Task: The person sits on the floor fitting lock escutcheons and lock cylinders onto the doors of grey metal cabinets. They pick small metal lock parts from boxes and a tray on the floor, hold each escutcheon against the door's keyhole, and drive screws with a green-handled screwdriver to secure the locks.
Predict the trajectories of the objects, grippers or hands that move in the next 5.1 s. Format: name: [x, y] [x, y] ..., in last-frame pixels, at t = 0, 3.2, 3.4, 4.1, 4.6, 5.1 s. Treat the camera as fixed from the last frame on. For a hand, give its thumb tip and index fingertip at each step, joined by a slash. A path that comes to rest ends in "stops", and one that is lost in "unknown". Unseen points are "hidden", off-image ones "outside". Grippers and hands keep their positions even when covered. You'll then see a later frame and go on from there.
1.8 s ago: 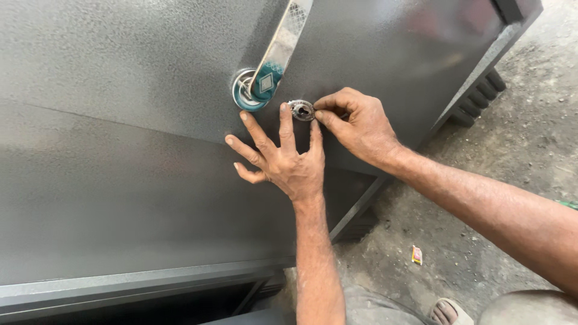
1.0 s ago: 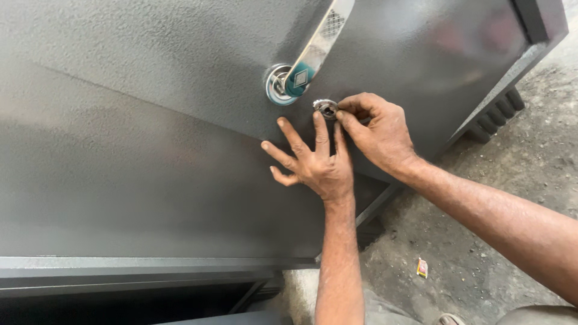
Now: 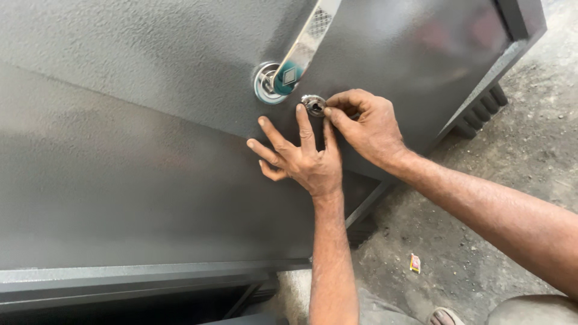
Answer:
oval chrome keyhole escutcheon: [314, 106] [327, 98] [326, 99] [327, 98] [327, 96] [329, 89]
grey metal cabinet door with chrome handle: [366, 56] [366, 56] [366, 56] [366, 56] [366, 56] [352, 42]
left hand: [327, 120]/[303, 107] [338, 113]/[316, 97] [339, 112]/[314, 96] [342, 110]/[315, 95] [345, 109]/[318, 94] [349, 105]/[323, 89]

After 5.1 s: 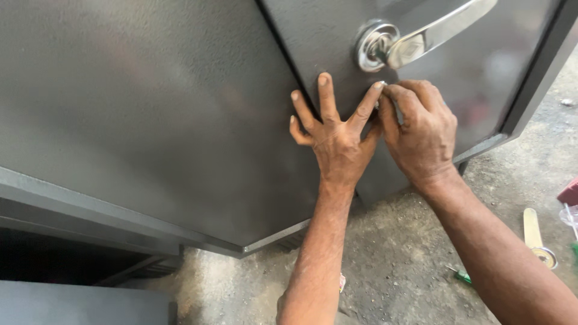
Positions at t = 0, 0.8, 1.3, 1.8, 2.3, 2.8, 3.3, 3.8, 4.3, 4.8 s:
grey metal cabinet door with chrome handle: [435, 61] [424, 65] [418, 68] [411, 71] [415, 72] [420, 75] [418, 78] [418, 76] [421, 74] [416, 75]
left hand: [384, 119]/[381, 90] [385, 113]/[337, 99] [385, 116]/[328, 99] [385, 115]/[318, 100] [381, 103]/[305, 89] [378, 103]/[302, 91] stops
right hand: [383, 98]/[389, 93] [388, 92]/[390, 84] [385, 92]/[389, 89] [383, 95]/[388, 90] [382, 93]/[386, 92] [380, 101]/[385, 91] [380, 96]/[391, 104] [387, 101]/[389, 96] [383, 94]/[391, 95] [400, 96]/[402, 100]

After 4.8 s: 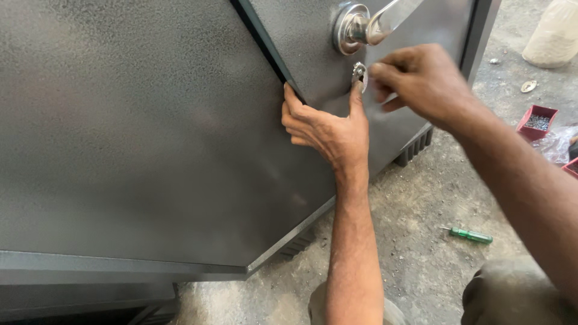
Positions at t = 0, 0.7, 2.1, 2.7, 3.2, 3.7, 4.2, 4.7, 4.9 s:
oval chrome keyhole escutcheon: [360, 77] [342, 76] [342, 76] [349, 72] [348, 73] [354, 71] [356, 67] stops
grey metal cabinet door with chrome handle: [406, 38] [390, 68] [402, 42] [403, 39] [400, 39] [403, 37] [404, 30] stops
left hand: [361, 85]/[286, 87] [335, 104]/[271, 113] [348, 92]/[272, 89] [360, 89]/[286, 93] [357, 93]/[284, 96] [359, 90]/[289, 92] [360, 87]/[290, 92] [359, 74]/[302, 93] [359, 75]/[308, 94]
right hand: [376, 71]/[376, 76] [558, 148]/[557, 151] [484, 145]/[482, 142] [363, 91]/[362, 82] [361, 88]/[361, 81] [367, 84]/[364, 77] [364, 82]/[364, 85] [365, 76]/[362, 83] [366, 79]/[366, 79]

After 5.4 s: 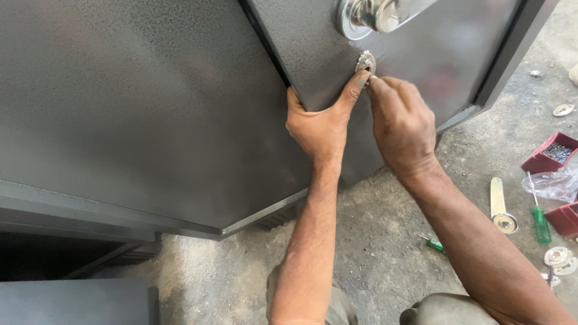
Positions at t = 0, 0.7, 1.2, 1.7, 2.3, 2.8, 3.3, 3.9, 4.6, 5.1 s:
oval chrome keyhole escutcheon: [366, 66] [364, 66] [364, 66] [365, 66] [366, 66] [365, 66] [362, 69] [348, 69] [333, 69] [355, 70]
grey metal cabinet door with chrome handle: [420, 43] [421, 44] [421, 46] [420, 47] [419, 47] [420, 46] [421, 50] [393, 75] [380, 85] [416, 48]
long green-handled screwdriver: [539, 218] [539, 218] [539, 218] [539, 218] [539, 218] [539, 218] [539, 218] [539, 218] [550, 215] [523, 163]
left hand: [361, 77]/[324, 75] [358, 77]/[322, 71] [359, 79]/[323, 72] [359, 77]/[325, 74] [359, 79]/[325, 73] [358, 77]/[321, 72] [357, 77]/[318, 70] [339, 80]/[307, 67] [329, 80]/[294, 66] [353, 75]/[313, 67]
right hand: [369, 88]/[374, 78] [366, 92]/[368, 85] [366, 87]/[372, 84] [367, 87]/[374, 83] [369, 86]/[376, 82] [367, 88]/[374, 84] [380, 86]/[388, 84] [392, 171]/[393, 163] [527, 228]/[539, 224] [476, 183]/[485, 162]

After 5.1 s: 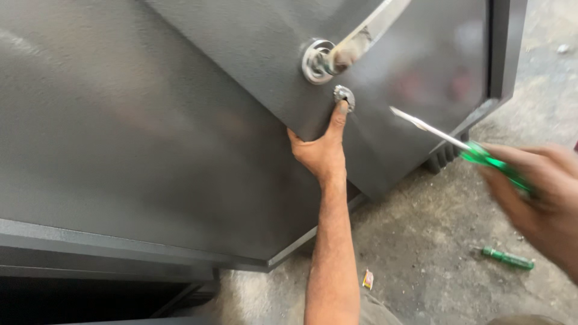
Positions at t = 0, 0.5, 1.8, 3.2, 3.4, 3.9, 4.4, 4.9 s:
grey metal cabinet door with chrome handle: [393, 68] [394, 60] [393, 61] [399, 64] [399, 64] [400, 70] [384, 106] [384, 106]
long green-handled screwdriver: [477, 154] [394, 136] [379, 127] [376, 132] [397, 129] [474, 153] [553, 279] [551, 273]
left hand: [341, 104]/[309, 104] [345, 102]/[315, 107] [345, 99]/[317, 105] [348, 100]/[320, 104] [345, 100]/[319, 105] [356, 116]/[298, 122] [349, 110]/[317, 112] [322, 116]/[302, 118]
right hand: [487, 178]/[490, 156] [429, 145]/[428, 120] [434, 130]/[421, 109] [414, 122]/[420, 105] [431, 132]/[427, 108] [509, 180]/[501, 156] [563, 300]/[568, 296] [539, 293]/[547, 282]

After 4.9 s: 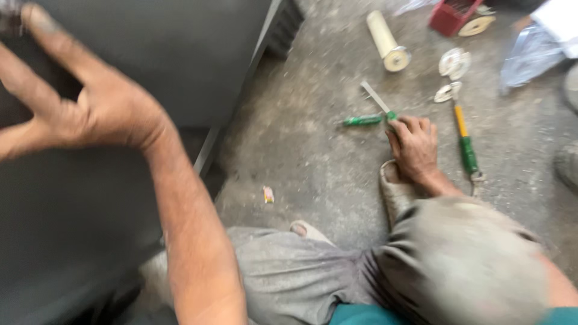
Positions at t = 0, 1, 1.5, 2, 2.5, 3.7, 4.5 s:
grey metal cabinet door with chrome handle: [154, 41] outside outside outside outside outside outside
short green-handled screwdriver: [363, 120] [51, 31] [50, 18] outside [108, 18] outside outside
left hand: [38, 32]/outside [67, 21]/[22, 60] [67, 20]/[21, 58] [68, 21]/[31, 57] [64, 15]/[34, 52] [71, 19]/[23, 53] [84, 27]/[31, 55]
right hand: [387, 133]/[390, 121] [131, 46]/outside [130, 31]/outside [70, 10]/outside [161, 22]/[160, 12] outside outside

